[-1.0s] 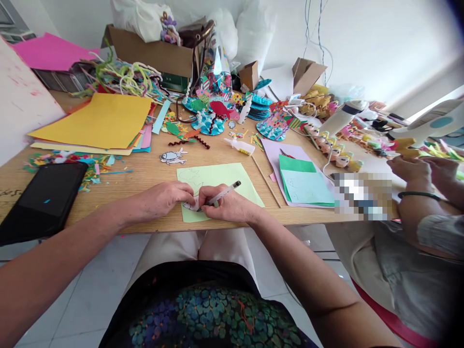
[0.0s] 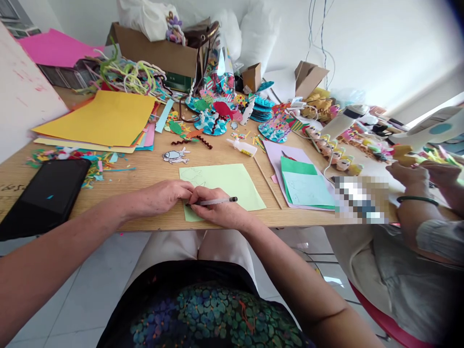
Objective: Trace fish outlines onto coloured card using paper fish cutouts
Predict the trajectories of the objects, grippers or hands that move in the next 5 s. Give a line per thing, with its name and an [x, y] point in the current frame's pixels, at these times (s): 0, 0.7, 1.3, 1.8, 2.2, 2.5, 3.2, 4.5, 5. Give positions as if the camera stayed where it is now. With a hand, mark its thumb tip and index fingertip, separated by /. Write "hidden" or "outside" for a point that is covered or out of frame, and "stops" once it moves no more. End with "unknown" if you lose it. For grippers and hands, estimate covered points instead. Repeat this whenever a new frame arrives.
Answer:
clear pen with black cap: [214, 201] [230, 198] [234, 194] [233, 192] [231, 189] [231, 187] [230, 189] [234, 190] [233, 200]
left hand: [189, 196]/[196, 208] [186, 196]/[199, 208] [183, 196]/[196, 207] [191, 201]/[201, 210] [190, 203]/[202, 210] [189, 203]/[202, 209] [192, 201]/[204, 213] [195, 210]/[204, 210] [194, 210]/[204, 209]
right hand: [195, 207]/[191, 208] [211, 211]/[207, 211] [217, 209]/[214, 210] [217, 208]/[215, 208] [216, 204]/[215, 204] [216, 202]/[215, 202] [215, 201]/[215, 201] [218, 200]/[217, 200] [215, 194]/[209, 189]

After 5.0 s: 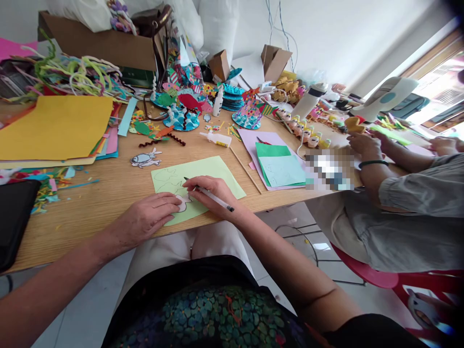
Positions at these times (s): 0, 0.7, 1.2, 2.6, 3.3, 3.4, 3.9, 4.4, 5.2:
clear pen with black cap: [210, 195] [205, 201] [216, 190] stops
left hand: [171, 213]/[183, 210] [172, 214]/[183, 212] [173, 213]/[187, 212] [172, 213]/[186, 213] [176, 207]/[193, 204] stops
right hand: [191, 193]/[184, 189] [190, 201]/[181, 193] [200, 198]/[192, 196] [198, 201]/[195, 201] [201, 200]/[198, 200] stops

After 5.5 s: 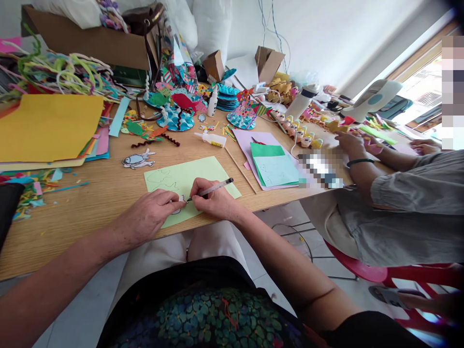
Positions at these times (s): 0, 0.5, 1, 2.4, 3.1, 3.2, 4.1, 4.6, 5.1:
right hand: [195, 200]/[194, 200] [192, 199]/[191, 198] [192, 197]/[192, 196] [190, 194]/[190, 194] [193, 197]/[193, 196] [192, 197]/[192, 197] [191, 193]/[191, 193] [187, 195]/[186, 195] [185, 192]/[182, 189]

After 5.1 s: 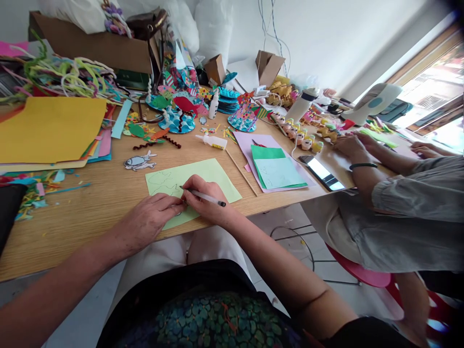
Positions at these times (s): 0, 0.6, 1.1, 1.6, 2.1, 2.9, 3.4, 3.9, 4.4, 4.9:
clear pen with black cap: [204, 196] [207, 186] [204, 185] [202, 185] [205, 184] [198, 187] [193, 186] [199, 187] [198, 199] [197, 186]
left hand: [170, 213]/[188, 208] [166, 214]/[182, 212] [167, 215]/[184, 212] [166, 216]/[183, 212] [164, 216]/[182, 213] [165, 216]/[183, 212] [165, 217]/[183, 212] [165, 217]/[183, 211] [164, 222]/[182, 211] [163, 221]/[180, 211]

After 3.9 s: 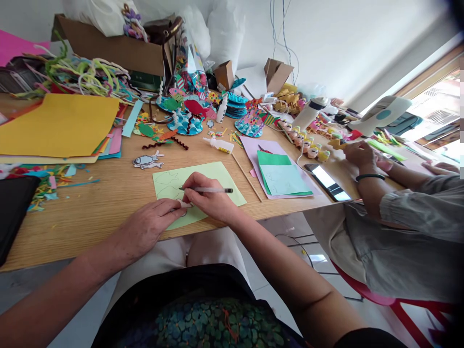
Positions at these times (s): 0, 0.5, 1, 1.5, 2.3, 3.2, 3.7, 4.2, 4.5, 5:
clear pen with black cap: [206, 189] [203, 201] [204, 188] [199, 188] [192, 190] [193, 186] [182, 187] [196, 195] [197, 202] [198, 204]
left hand: [170, 217]/[188, 212] [169, 222]/[187, 212] [168, 221]/[185, 212] [169, 221]/[184, 212] [168, 221]/[186, 213] [169, 222]/[183, 212] [170, 222]/[186, 213] [170, 222]/[185, 211] [165, 225]/[183, 213] [172, 240]/[179, 218]
right hand: [188, 193]/[185, 192] [185, 198]/[183, 198] [187, 194]/[186, 196] [185, 197]/[182, 198] [179, 201]/[177, 201] [183, 197]/[180, 197] [171, 203]/[170, 203] [180, 196]/[177, 198] stops

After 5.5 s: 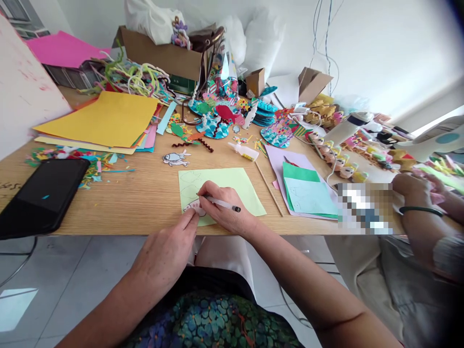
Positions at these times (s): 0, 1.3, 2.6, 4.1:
clear pen with black cap: [218, 202] [212, 193] [208, 194] [207, 193]
right hand: [202, 199]/[200, 198] [197, 205]/[194, 204] [192, 208]/[189, 209] [192, 207]/[189, 207]

